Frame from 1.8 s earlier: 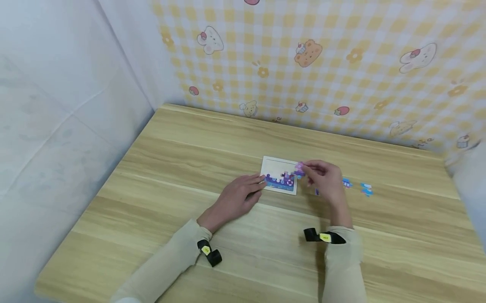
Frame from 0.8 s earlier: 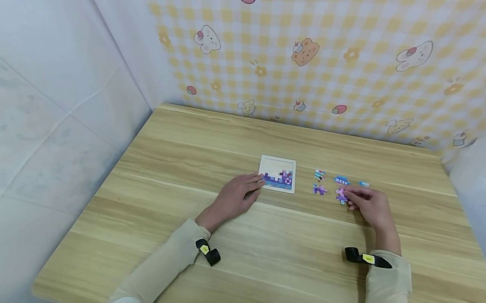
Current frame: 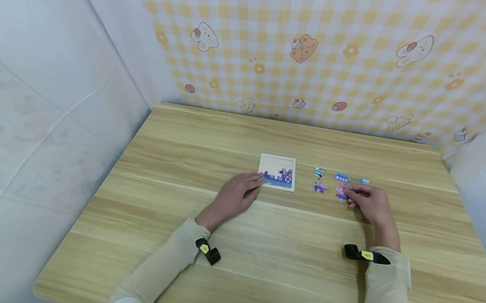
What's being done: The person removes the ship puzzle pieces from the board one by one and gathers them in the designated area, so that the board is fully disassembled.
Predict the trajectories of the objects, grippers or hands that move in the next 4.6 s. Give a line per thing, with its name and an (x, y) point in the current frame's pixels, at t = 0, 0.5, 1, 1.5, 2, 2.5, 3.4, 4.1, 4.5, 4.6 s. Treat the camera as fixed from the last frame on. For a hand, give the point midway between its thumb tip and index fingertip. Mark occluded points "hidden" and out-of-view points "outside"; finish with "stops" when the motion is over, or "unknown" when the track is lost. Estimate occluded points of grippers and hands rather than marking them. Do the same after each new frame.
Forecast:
right hand: (344, 191) (344, 190) (347, 189) (316, 176) (280, 171) stops

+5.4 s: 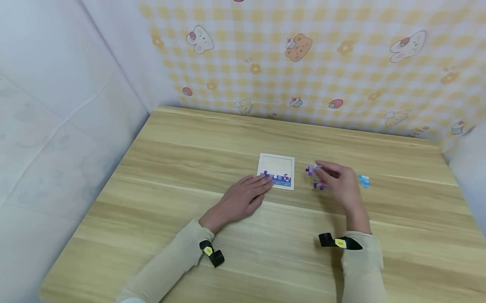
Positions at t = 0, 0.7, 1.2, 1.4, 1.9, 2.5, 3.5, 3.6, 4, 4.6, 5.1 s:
purple and pink edge puzzle piece: (312, 170) (366, 197) (365, 196) (365, 197) (366, 198) hidden (362, 199) stops
right hand: (313, 167) (369, 194) (368, 193) (368, 193) (371, 193) (323, 177) (261, 175) stops

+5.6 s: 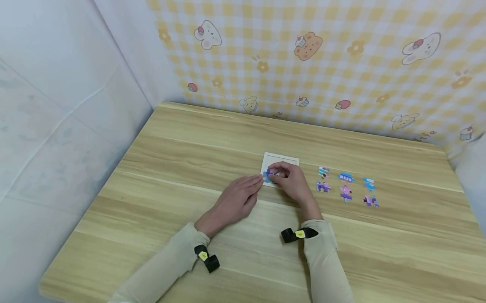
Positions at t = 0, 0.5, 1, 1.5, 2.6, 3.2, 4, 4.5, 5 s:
blue corner puzzle piece with purple hull tip: (268, 175) (268, 176) (282, 184) (321, 205) stops
right hand: (267, 173) (267, 173) (280, 181) (320, 202) (322, 194) (284, 172) (275, 178) stops

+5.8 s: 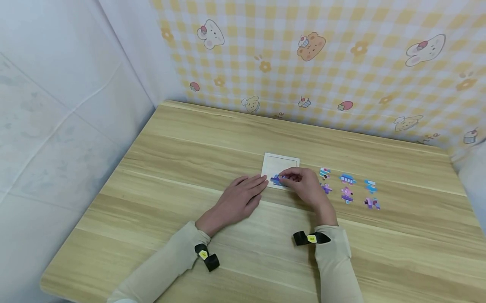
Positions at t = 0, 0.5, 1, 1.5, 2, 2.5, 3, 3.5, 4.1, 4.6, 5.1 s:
blue and purple ship hull puzzle piece: (278, 180) (298, 178) (347, 210) (347, 213) stops
right hand: (278, 178) (301, 177) (352, 209) (350, 212) (351, 213) (352, 212) (339, 194) (296, 172) (287, 182) stops

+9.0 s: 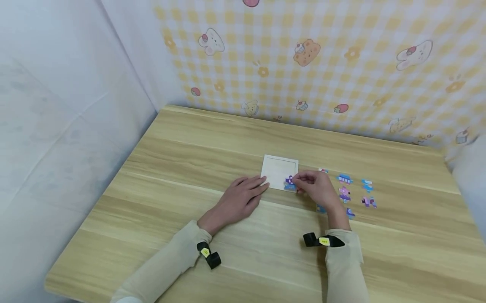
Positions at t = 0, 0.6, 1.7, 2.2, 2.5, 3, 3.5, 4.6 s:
corner puzzle piece with lifebuoy: (290, 183) (306, 190) (344, 205) (364, 210) (370, 216) (372, 219) stops
right hand: (292, 181) (307, 189) (348, 203) (368, 210) (375, 215) (377, 219) stops

